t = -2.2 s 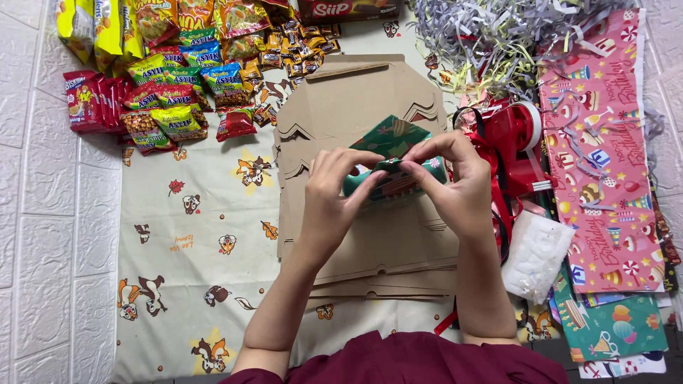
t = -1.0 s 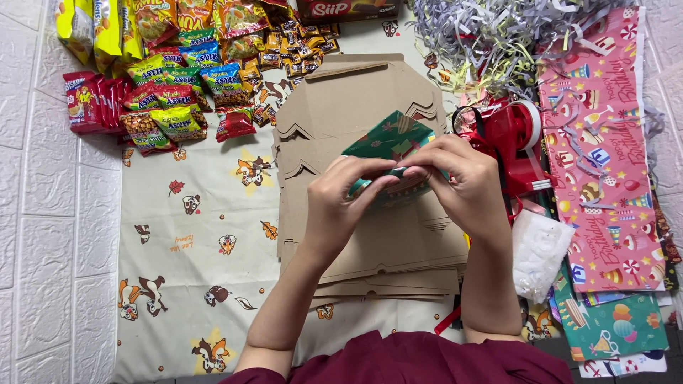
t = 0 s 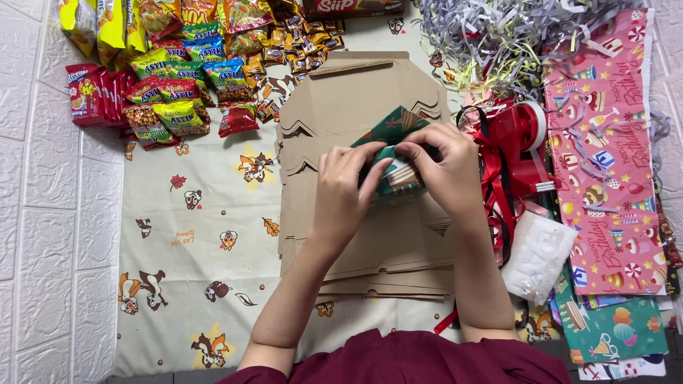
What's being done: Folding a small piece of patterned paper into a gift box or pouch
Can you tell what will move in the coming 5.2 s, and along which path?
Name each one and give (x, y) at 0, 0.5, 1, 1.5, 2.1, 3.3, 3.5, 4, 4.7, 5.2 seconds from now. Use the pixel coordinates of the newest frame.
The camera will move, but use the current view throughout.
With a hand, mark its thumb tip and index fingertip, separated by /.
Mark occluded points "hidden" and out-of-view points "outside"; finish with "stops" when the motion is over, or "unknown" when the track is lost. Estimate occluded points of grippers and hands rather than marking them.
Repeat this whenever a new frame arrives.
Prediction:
left hand: (388, 161)/(383, 143) (373, 164)/(377, 157) (380, 173)/(379, 160) (368, 174)/(358, 143) (365, 180)/(339, 167) (357, 179)/(373, 158) (356, 178)/(373, 161) (356, 181)/(373, 169) (351, 180)/(361, 183) (328, 185)/(338, 179)
right hand: (398, 143)/(402, 148) (395, 144)/(412, 138) (406, 149)/(418, 107) (400, 159)/(393, 164) (385, 162)/(376, 160) (404, 181)/(402, 176) (395, 183)/(387, 182) (406, 195)/(385, 198) (392, 201)/(393, 193) (393, 195)/(397, 196)

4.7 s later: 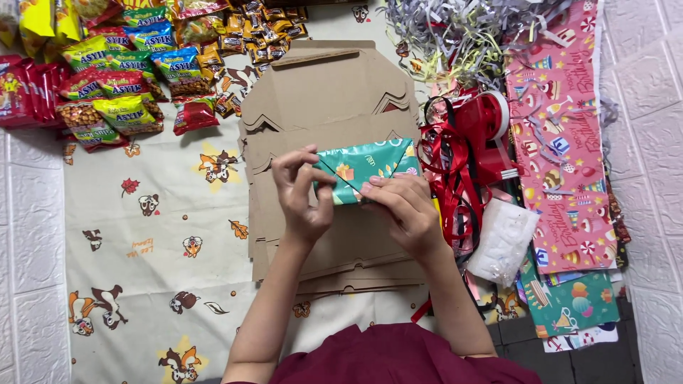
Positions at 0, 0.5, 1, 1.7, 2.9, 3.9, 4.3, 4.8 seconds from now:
left hand: (321, 179)/(330, 182) (296, 187)/(306, 179) (332, 205)/(321, 186) (329, 203)/(318, 179) (351, 207)/(347, 175) (347, 197)/(348, 186) (352, 197)/(322, 155) (345, 173)/(347, 180)
right hand: (364, 200)/(364, 191) (365, 193)/(369, 194) (368, 192)/(365, 201) (385, 194)/(415, 160) (385, 198)/(393, 203) (373, 171)/(375, 165) (374, 151)/(388, 150) (372, 155)/(387, 129)

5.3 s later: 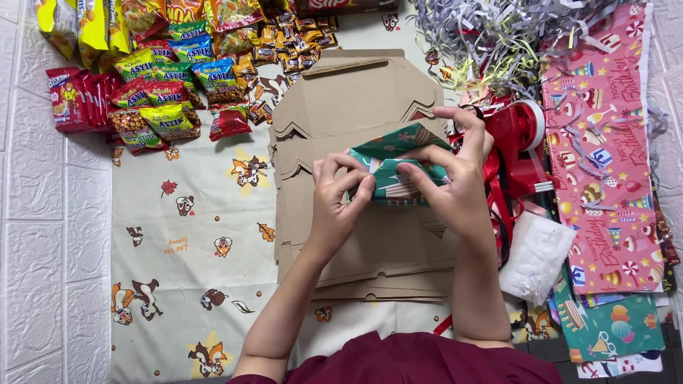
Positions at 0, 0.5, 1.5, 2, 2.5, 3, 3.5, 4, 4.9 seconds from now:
left hand: (372, 178)/(372, 185) (385, 164)/(393, 140) (386, 176)/(389, 182) (390, 204)/(393, 192) (391, 201)/(391, 200) (391, 201)/(390, 201) (397, 200)/(389, 193) (398, 199)/(386, 191) (395, 199)/(383, 195)
right hand: (399, 165)/(405, 159) (403, 158)/(451, 140) (390, 207)/(392, 164) (392, 202)/(396, 178) (393, 207)/(398, 187) (399, 201)/(399, 189) (408, 201)/(422, 180) (550, 170)/(556, 167) (552, 157)/(552, 165)

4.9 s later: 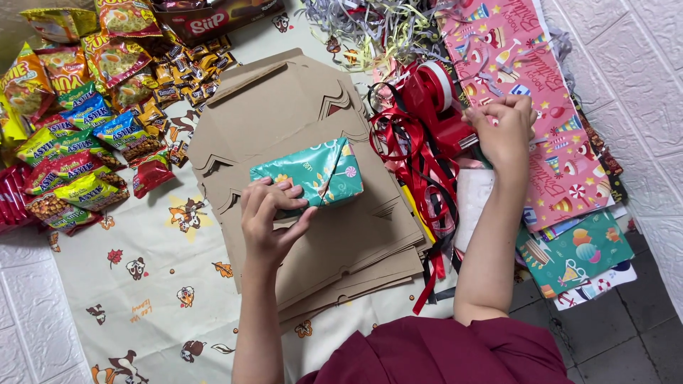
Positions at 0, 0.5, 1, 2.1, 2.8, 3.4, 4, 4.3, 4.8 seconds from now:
right hand: (468, 110)/(472, 117) (476, 148)/(479, 153) (490, 142)/(492, 145) (312, 214)/(343, 200) (314, 207)/(343, 179) (316, 212)/(346, 159) (342, 208)/(377, 165) (350, 203)/(351, 186) (317, 198)/(334, 153)

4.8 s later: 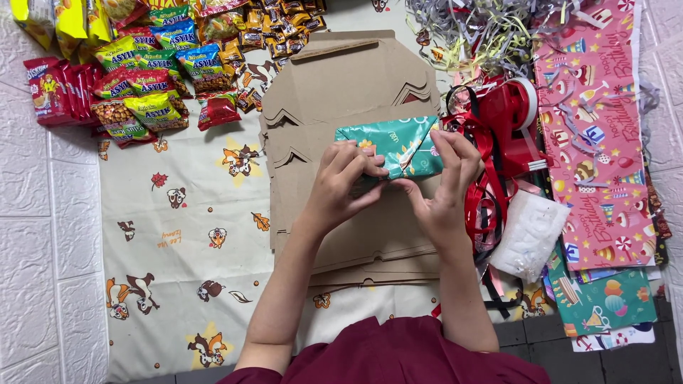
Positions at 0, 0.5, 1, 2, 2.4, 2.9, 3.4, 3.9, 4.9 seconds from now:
box wrapped in green birthday-patterned paper: (388, 150) (389, 150) (390, 149) (372, 171) (364, 166) (363, 166) (361, 164) (362, 153) (361, 158)
left hand: (385, 179)/(380, 174) (384, 181)/(380, 174) (387, 182)/(378, 173) (308, 173)/(344, 156) (330, 187)/(321, 150) (332, 176)/(313, 134) (347, 172)/(316, 143) (356, 163)/(317, 133) (335, 161)/(314, 137)
right hand: (395, 174)/(434, 133) (395, 205)/(405, 183) (392, 188)/(392, 167) (478, 178)/(419, 140) (401, 192)/(417, 135) (394, 178)/(402, 142) (400, 166)/(402, 142) (387, 162)/(405, 123) (391, 159)/(401, 134)

